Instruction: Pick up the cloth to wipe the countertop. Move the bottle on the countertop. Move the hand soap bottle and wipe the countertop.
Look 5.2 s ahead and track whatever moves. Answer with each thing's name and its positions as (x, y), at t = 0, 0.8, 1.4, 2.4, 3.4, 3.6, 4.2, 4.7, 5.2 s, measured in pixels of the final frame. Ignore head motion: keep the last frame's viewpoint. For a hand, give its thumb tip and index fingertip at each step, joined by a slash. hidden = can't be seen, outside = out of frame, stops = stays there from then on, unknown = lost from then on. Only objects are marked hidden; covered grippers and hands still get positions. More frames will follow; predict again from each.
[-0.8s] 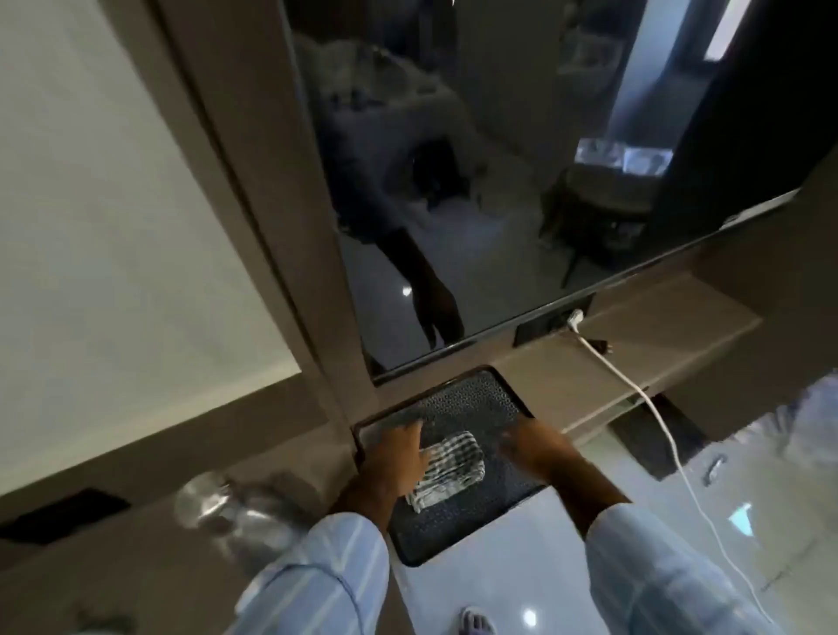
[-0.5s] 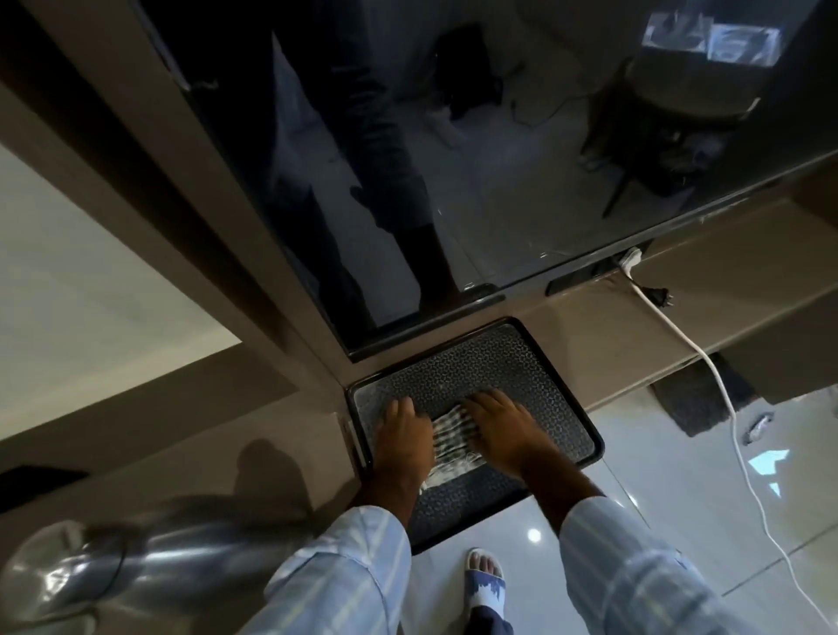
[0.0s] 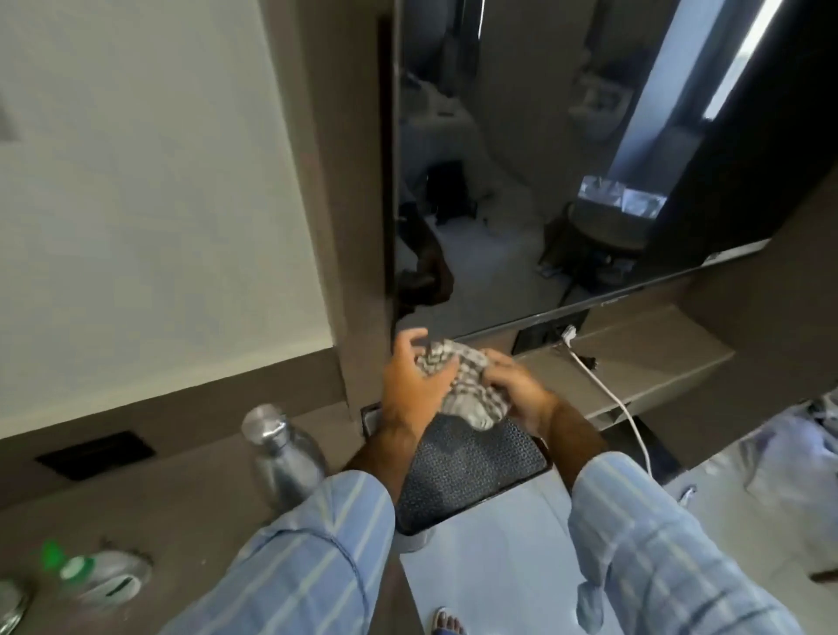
checkered cloth: (465, 384) (224, 452) (244, 506) (91, 540) outside (76, 609) outside outside outside
steel water bottle: (285, 461) (308, 457) (302, 464) (324, 452) stops
clear soap bottle with green pump: (105, 576) (105, 576) (105, 576) (105, 576) (178, 482) (189, 473) (156, 535) (172, 534) (158, 555)
left hand: (453, 360)/(426, 336) (244, 460)/(237, 442) (272, 496)/(261, 484) (59, 587)/(69, 524) outside (133, 610)/(108, 585) outside outside outside
right hand: (477, 385)/(461, 370) (238, 397)/(229, 367) (248, 396)/(227, 396) (102, 482)/(119, 457) (131, 497)/(156, 463) (153, 494)/(173, 456) (131, 563)/(140, 523) (151, 563)/(157, 525) (171, 600)/(180, 538)

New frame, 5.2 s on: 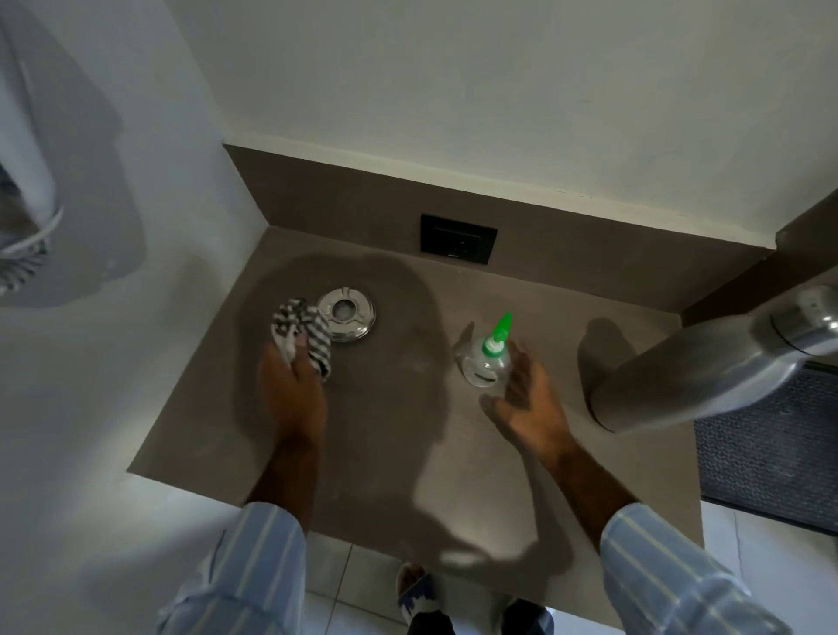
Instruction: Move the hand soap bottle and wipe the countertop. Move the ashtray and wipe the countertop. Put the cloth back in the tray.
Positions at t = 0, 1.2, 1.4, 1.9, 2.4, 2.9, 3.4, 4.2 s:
checkered cloth: (302, 334) (363, 306) (285, 313) (366, 387) (253, 353) (330, 505) (473, 314) outside
round metal ashtray: (346, 314) (388, 295) (396, 292) (383, 284) (366, 337) (361, 340) (390, 344) (390, 344)
left hand: (298, 337)/(285, 333) (365, 319)/(367, 312) (274, 325)/(264, 312) (362, 424)/(381, 400) (274, 373)/(267, 352) (333, 548)/(350, 507) (451, 283)/(431, 260) outside/(826, 467)
right hand: (490, 404)/(507, 356) (378, 311)/(343, 299) (405, 257)/(386, 265) (388, 275)/(392, 282) (371, 326)/(386, 333) (355, 351)/(385, 347) (530, 370)/(510, 325) outside

